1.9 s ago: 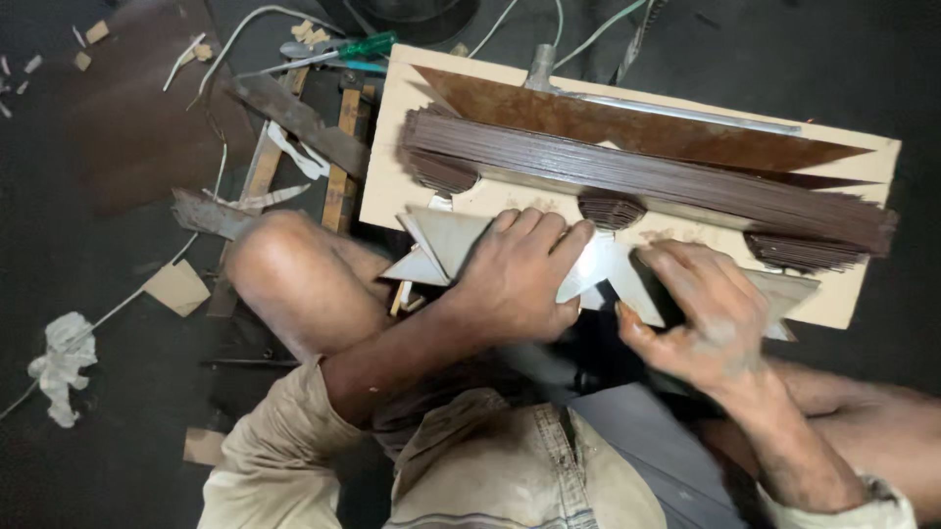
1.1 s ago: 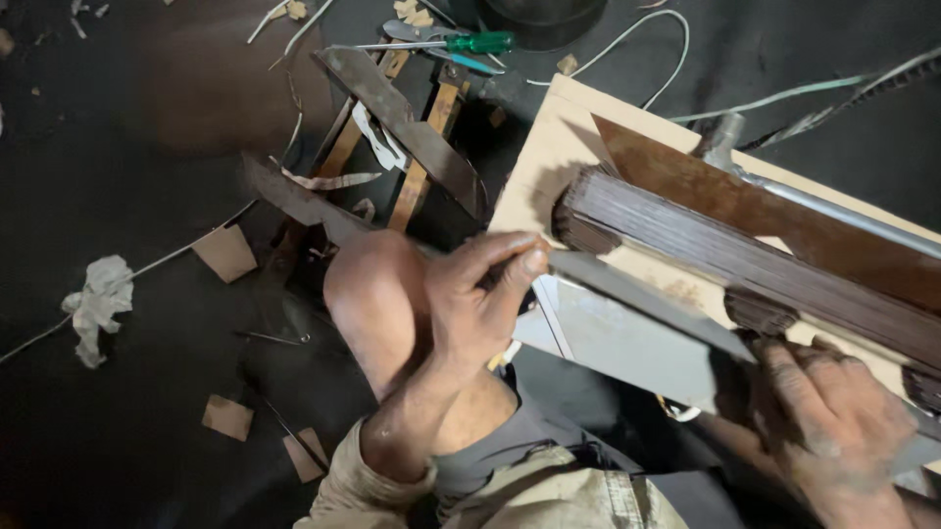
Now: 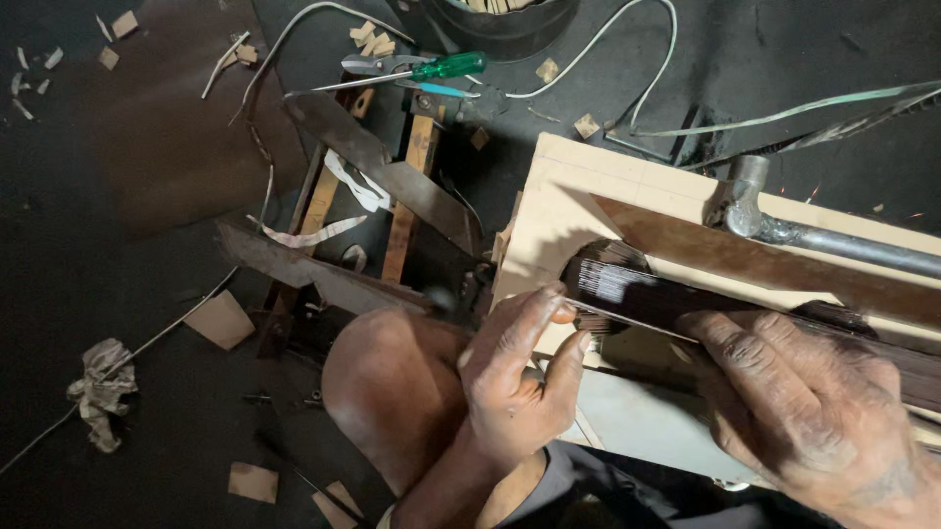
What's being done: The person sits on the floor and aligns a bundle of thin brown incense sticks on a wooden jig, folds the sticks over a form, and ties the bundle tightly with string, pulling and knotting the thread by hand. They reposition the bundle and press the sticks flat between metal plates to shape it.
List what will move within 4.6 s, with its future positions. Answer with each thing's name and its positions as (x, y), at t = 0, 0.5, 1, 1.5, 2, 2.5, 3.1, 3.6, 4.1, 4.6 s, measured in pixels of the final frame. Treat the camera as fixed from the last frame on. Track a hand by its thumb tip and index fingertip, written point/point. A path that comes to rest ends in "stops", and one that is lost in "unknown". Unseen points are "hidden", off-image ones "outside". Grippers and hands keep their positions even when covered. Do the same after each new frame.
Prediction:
notched grey metal lamination sheet: (831, 375) (786, 362) (810, 391) (842, 394) (845, 396) (841, 404) (837, 411) (858, 394) (852, 393) (840, 389)
left hand: (581, 335)/(553, 284) (577, 331)/(540, 273) (607, 310)/(604, 261) (510, 297)/(516, 274) (557, 309)/(536, 277) (551, 319)/(528, 293) (559, 324)/(540, 291) (571, 303)/(545, 272) (581, 311)/(545, 252) (615, 316)/(561, 245)
right hand: (714, 362)/(707, 319) (686, 362)/(669, 316) (808, 397)/(860, 378) (904, 417)/outside (883, 413)/outside (885, 434)/outside (871, 449)/outside outside outside outside

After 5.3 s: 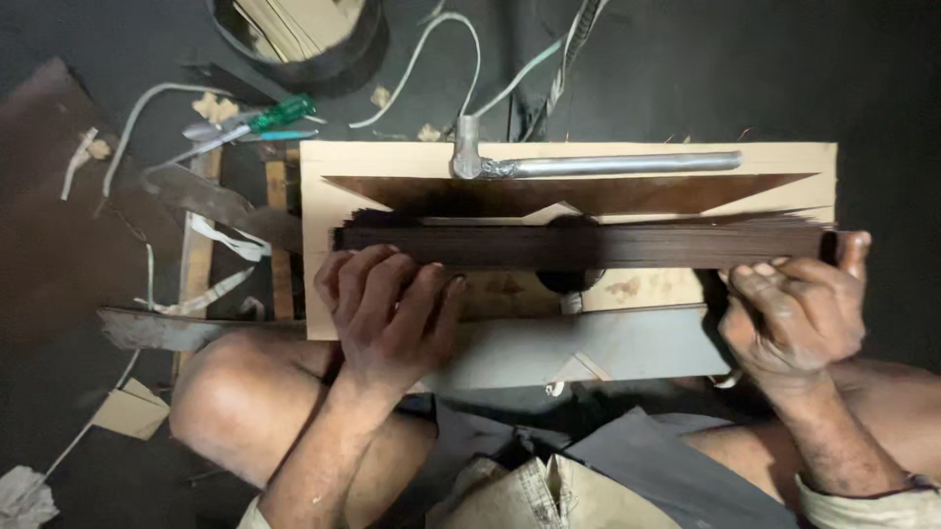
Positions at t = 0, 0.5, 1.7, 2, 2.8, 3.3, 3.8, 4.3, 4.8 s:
notched grey metal lamination sheet: (573, 342) (589, 344) (605, 340) (613, 330) (657, 275) (700, 276) (713, 274) (707, 272) (654, 267)
left hand: (450, 279)/(436, 271) (575, 385)/(561, 314) (564, 381)/(564, 315) (513, 326)/(536, 307) (735, 298)/(792, 253) (769, 310)/(830, 253) (816, 299)/(874, 253) (816, 300)/(891, 250) (561, 282)/(562, 266)
right hand: (747, 272)/(740, 274) (612, 367)/(618, 317) (626, 380)/(642, 328) (794, 351)/(802, 337) (790, 307)/(822, 284) (799, 291)/(821, 284) (799, 296)/(825, 282) (794, 296)/(823, 286) (788, 317)/(805, 303)

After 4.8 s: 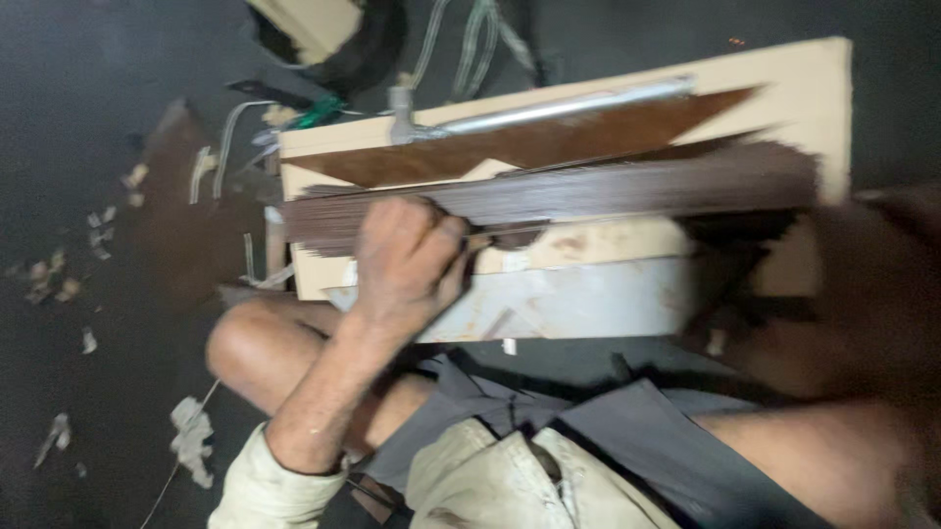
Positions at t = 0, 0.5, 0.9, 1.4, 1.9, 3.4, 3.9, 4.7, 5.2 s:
notched grey metal lamination sheet: (573, 222) (552, 228) (541, 247) (537, 240) (538, 249) (525, 221) hidden hidden hidden
rust-spotted notched metal lamination sheet: (518, 298) (518, 298) (518, 298) (518, 298) (518, 298) (518, 298) (539, 298) (511, 299) (489, 264)
left hand: (472, 244)/(458, 227) (471, 233)/(462, 214) (453, 247)/(445, 243) (473, 240)/(454, 231) (465, 239)/(453, 229) (439, 246)/(435, 231) (496, 330)/(483, 275) (368, 309)/(349, 285) (335, 292)/(321, 282)
right hand: (755, 269)/(767, 252) (723, 272)/(727, 250) (713, 282)/(715, 260) (705, 279)/(707, 252) (712, 288)/(714, 258) (707, 254)/(711, 226) (550, 338)/(546, 283) (578, 325)/(579, 271) (514, 283)/(473, 253)

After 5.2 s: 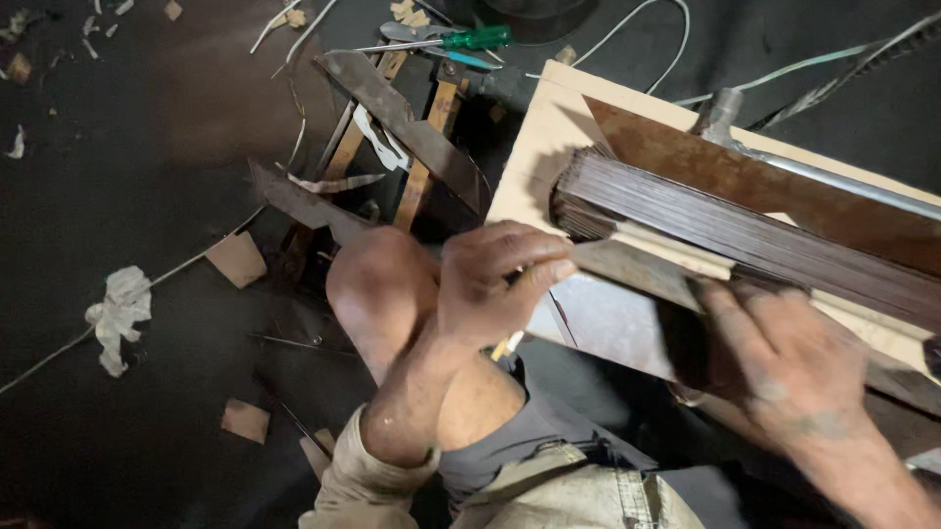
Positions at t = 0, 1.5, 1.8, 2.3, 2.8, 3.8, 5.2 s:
rust-spotted notched metal lamination sheet: (750, 312) (751, 251) (752, 258) (728, 261) (710, 254) (728, 256) (718, 266)
left hand: (567, 263)/(561, 247) (555, 236)/(543, 198) (555, 235)/(545, 196) (559, 247)/(534, 198) (552, 235)/(489, 172) (556, 227)/(531, 183) (544, 212)/(535, 192)
right hand: (733, 335)/(720, 289) (673, 272)/(676, 224) (678, 290)/(678, 232) (661, 281)/(653, 225) (640, 241)/(643, 192) (662, 263)/(650, 213) (695, 279)/(697, 217)

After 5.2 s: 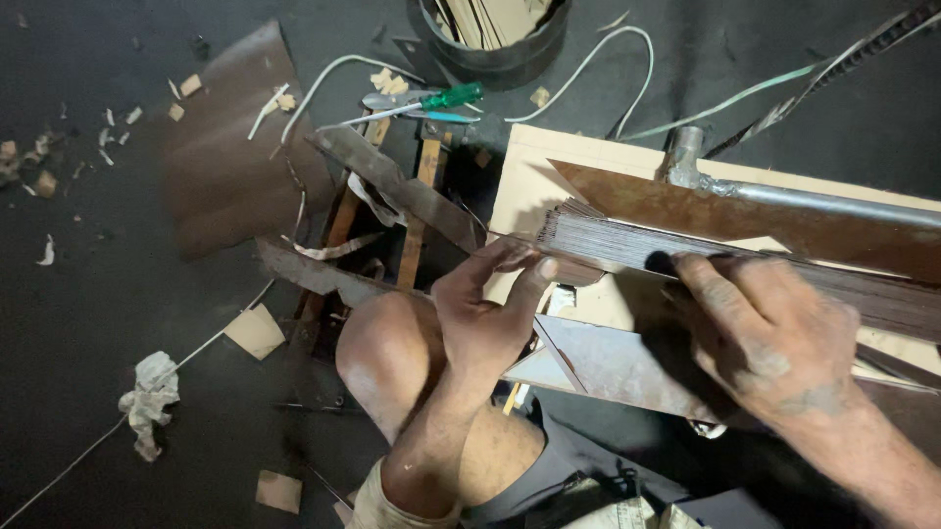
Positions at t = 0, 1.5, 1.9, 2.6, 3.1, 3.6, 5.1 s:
rust-spotted notched metal lamination sheet: (713, 301) (760, 378) (762, 377) (747, 339) (747, 302) (741, 312) (732, 302)
left hand: (537, 267)/(526, 248) (584, 285)/(506, 214) (582, 280)/(500, 216) (578, 275)/(482, 221) (556, 287)/(495, 244) (548, 296)/(519, 269) (546, 291)/(492, 252)
right hand: (695, 314)/(683, 257) (679, 417)/(679, 379) (669, 422)/(675, 377) (691, 364)/(683, 319) (680, 322)/(683, 279) (681, 359)/(680, 298) (663, 324)/(645, 267)

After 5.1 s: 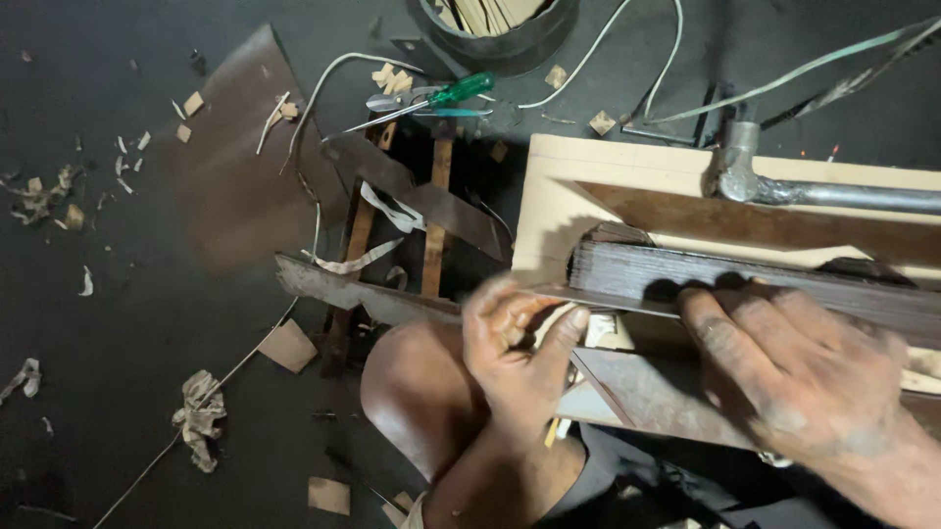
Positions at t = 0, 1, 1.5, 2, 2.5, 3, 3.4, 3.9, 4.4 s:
rust-spotted notched metal lamination sheet: (809, 331) (835, 333) (865, 346) (861, 356) (859, 358) (857, 358) (862, 351) (879, 342) (875, 340)
left hand: (582, 317)/(519, 276) (532, 270)/(536, 256) (548, 293)/(527, 280) (550, 313)/(527, 292) (559, 306)/(537, 291) (553, 313)/(534, 296) (556, 300)/(538, 287) (556, 286)/(534, 267) (576, 293)/(523, 246)
right hand: (721, 351)/(698, 291) (940, 377)/outside outside outside (936, 386)/outside (925, 386)/outside (926, 370)/outside outside outside

